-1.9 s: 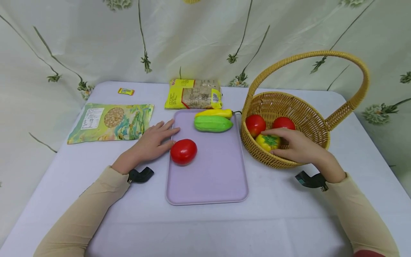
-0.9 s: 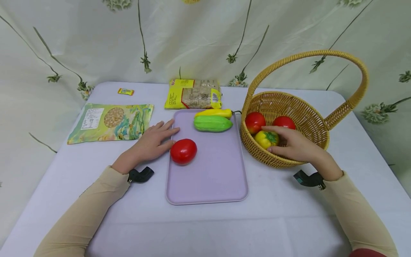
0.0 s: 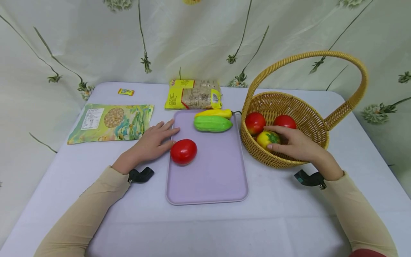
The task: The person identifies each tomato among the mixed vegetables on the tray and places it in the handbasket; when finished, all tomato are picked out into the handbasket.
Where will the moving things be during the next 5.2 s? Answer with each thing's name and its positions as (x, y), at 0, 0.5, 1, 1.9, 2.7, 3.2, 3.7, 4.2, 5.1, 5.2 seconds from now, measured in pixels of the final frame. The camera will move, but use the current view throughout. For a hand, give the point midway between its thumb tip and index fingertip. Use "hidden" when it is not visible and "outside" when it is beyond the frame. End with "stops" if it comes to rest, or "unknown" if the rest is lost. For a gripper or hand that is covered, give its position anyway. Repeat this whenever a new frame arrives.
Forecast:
right hand: (257, 138) (260, 135) (254, 130) (206, 140) (172, 150) (170, 153) stops

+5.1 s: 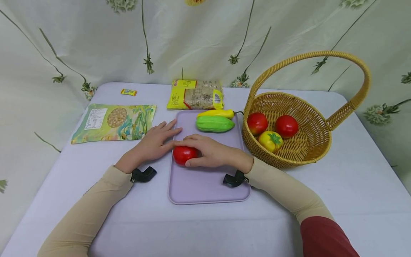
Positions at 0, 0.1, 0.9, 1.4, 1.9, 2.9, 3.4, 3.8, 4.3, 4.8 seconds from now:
red tomato: (186, 153) (186, 153) (185, 153) (187, 151) (201, 143) (264, 128) (283, 126) (294, 129) (298, 135) (298, 135)
right hand: (172, 154) (172, 154) (172, 154) (175, 151) (189, 143) (252, 128) (272, 125) (284, 127) (288, 133) (287, 133)

